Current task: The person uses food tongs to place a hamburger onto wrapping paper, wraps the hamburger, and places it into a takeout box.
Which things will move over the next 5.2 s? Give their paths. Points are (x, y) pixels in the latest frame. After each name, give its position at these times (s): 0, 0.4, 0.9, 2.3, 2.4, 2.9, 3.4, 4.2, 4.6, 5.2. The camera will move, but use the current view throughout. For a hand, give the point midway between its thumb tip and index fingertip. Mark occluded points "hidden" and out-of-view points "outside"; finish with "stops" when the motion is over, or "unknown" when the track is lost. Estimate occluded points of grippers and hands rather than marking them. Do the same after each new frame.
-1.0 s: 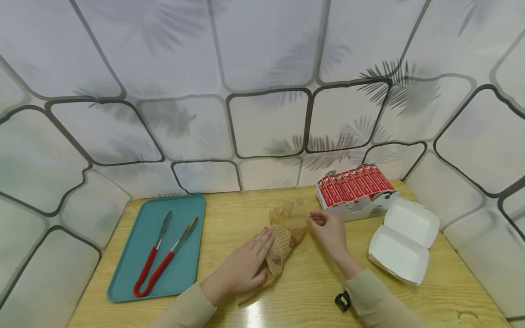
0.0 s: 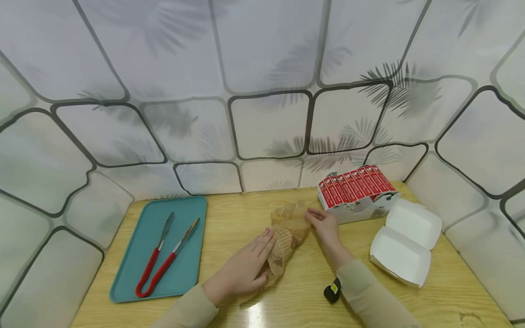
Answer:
brown paper wrapper with hamburger: (281, 243) (281, 244) (280, 245) (278, 250) (277, 251) (275, 254) (270, 256) (273, 257) stops
right hand: (307, 211) (300, 206) (296, 205) (277, 220) (275, 222) (271, 231) (268, 238) (272, 248) (271, 251) (279, 253)

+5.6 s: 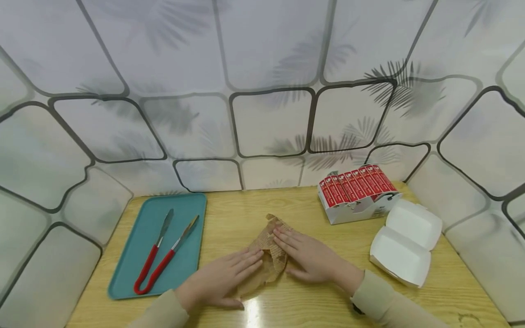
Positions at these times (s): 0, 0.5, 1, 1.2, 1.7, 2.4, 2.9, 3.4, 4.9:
left hand: (256, 282) (252, 276) (251, 280) (249, 273) (256, 253) (274, 231) (279, 228) stops
right hand: (279, 253) (279, 253) (279, 254) (279, 254) (279, 253) (283, 256) (286, 256) (294, 245) (291, 260)

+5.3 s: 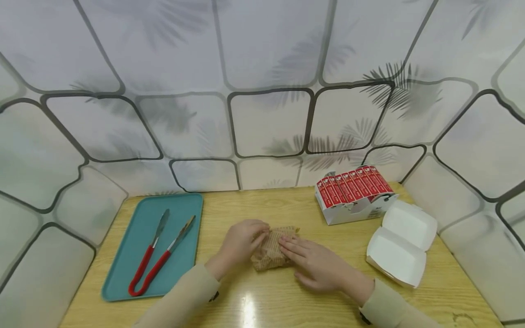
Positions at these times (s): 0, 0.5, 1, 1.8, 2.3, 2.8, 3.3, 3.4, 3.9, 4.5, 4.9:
red label sticker: (324, 194) (324, 194) (324, 194) (324, 194) (324, 194) (324, 194) (324, 194) (323, 191) (323, 189) (324, 187) (326, 182)
left hand: (271, 232) (277, 259) (278, 261) (282, 262) stops
right hand: (287, 260) (288, 261) (290, 260) (292, 246) (300, 223) (307, 194) (316, 181) (317, 180) (318, 183) (321, 181) (323, 179)

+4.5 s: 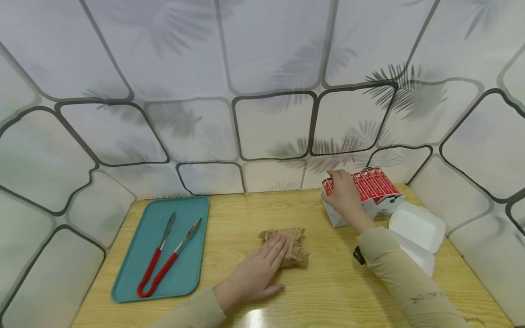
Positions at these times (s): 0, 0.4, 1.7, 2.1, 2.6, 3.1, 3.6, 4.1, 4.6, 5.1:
red label sticker: (328, 189) (330, 183) (331, 179) (321, 181) (303, 203) (292, 218) (283, 229) (282, 232) (276, 232) (275, 232)
right hand: (326, 183) (327, 181) (324, 175) (313, 177) (295, 195) (283, 214) (273, 224) (273, 228) stops

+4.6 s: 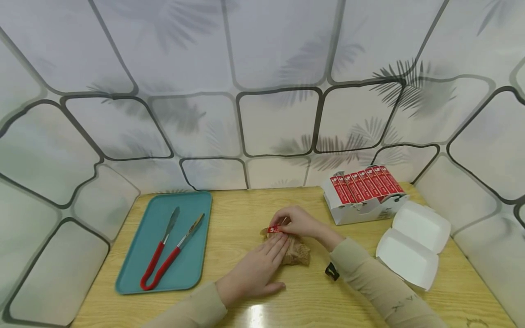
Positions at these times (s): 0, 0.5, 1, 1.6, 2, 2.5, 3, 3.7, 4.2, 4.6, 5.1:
right hand: (274, 228) (273, 227) (280, 221) (284, 233) (283, 235) (282, 238) (283, 238) (294, 238) (321, 233) (358, 227) (402, 225)

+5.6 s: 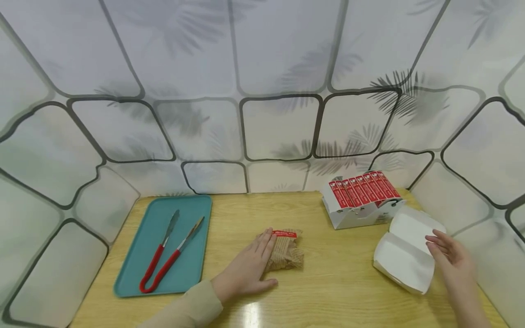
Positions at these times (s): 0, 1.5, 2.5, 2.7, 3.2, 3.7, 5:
white clamshell takeout box: (411, 248) (411, 248) (420, 238) (423, 235) (429, 220) (420, 206) (323, 227)
right hand: (428, 237) (433, 261) unknown

